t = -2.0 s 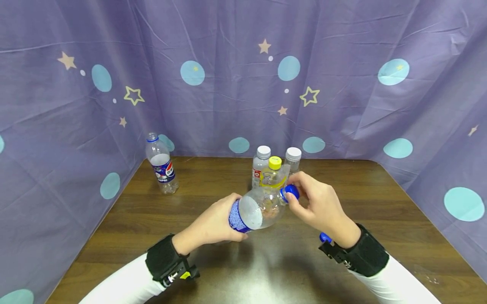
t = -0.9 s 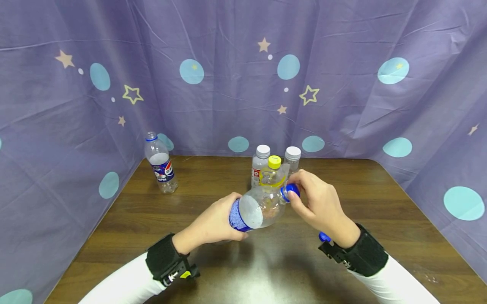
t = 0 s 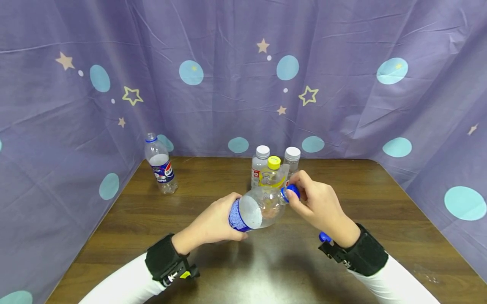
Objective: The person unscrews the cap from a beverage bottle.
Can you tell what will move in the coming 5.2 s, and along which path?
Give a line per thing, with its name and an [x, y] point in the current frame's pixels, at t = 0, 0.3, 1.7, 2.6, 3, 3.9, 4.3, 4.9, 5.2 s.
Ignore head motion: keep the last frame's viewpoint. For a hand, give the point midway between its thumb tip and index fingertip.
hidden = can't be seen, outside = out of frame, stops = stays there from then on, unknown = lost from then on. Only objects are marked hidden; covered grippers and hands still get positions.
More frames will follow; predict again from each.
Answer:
blue bottle cap: [291, 193] [291, 192] [292, 190] [289, 190] [290, 191] [290, 190] [324, 163] [339, 229] [335, 231]
right hand: [295, 188] [293, 189] [294, 185] [294, 190] [290, 189] [295, 187] [329, 163] [345, 230] [341, 234]

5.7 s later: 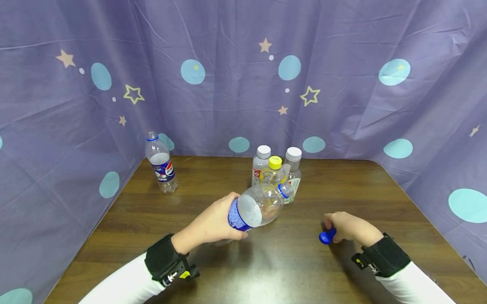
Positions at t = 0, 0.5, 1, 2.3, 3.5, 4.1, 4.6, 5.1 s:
large clear bottle with blue label: [249, 210] [247, 209] [245, 209] [201, 156] stops
yellow-label juice bottle: [272, 180] [272, 180] [272, 180] [272, 180] [272, 180] [272, 180] [272, 180] [278, 188]
left hand: [249, 219] [249, 218] [245, 216] [206, 157] [198, 138] [229, 228] [268, 200] [280, 192]
right hand: [338, 237] [336, 193] [316, 236] [315, 243] [315, 247] [312, 247] [314, 246] [317, 247]

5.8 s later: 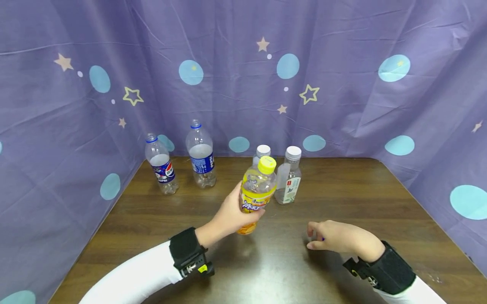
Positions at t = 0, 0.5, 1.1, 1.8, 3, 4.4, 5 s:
yellow-label juice bottle: [256, 194] [250, 223] [256, 221] [257, 225] [258, 218] [259, 226] [259, 219]
yellow bottle cap: [266, 165] [273, 195] [283, 193] [286, 203] [289, 192] [289, 204] [289, 193]
left hand: [265, 199] [257, 227] [261, 226] [262, 233] [259, 226] [264, 234] [260, 226]
right hand: [314, 246] [311, 233] [284, 191] [286, 204] [288, 191] [292, 206] [290, 193]

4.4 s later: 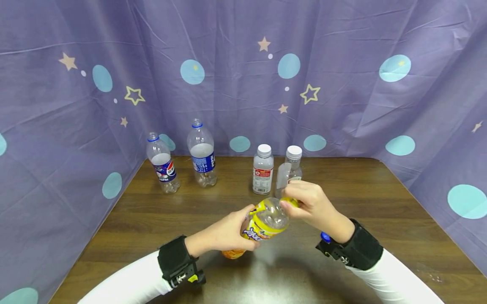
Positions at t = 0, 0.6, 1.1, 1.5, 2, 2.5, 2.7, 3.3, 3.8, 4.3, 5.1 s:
yellow-label juice bottle: [260, 225] [260, 217] [259, 218] [260, 221] [260, 220] [258, 216] stops
yellow bottle cap: [290, 202] [290, 191] [291, 194] [291, 200] [290, 194] [289, 189] [289, 189] [289, 195] [290, 201] [290, 191] [290, 191]
left hand: [265, 233] [261, 225] [262, 224] [262, 229] [263, 229] [260, 222] [259, 221] [260, 222] [260, 228] [260, 226] [259, 224]
right hand: [292, 204] [291, 192] [290, 195] [293, 202] [290, 194] [288, 191] [287, 192] [291, 197] [291, 202] [292, 190] [290, 192]

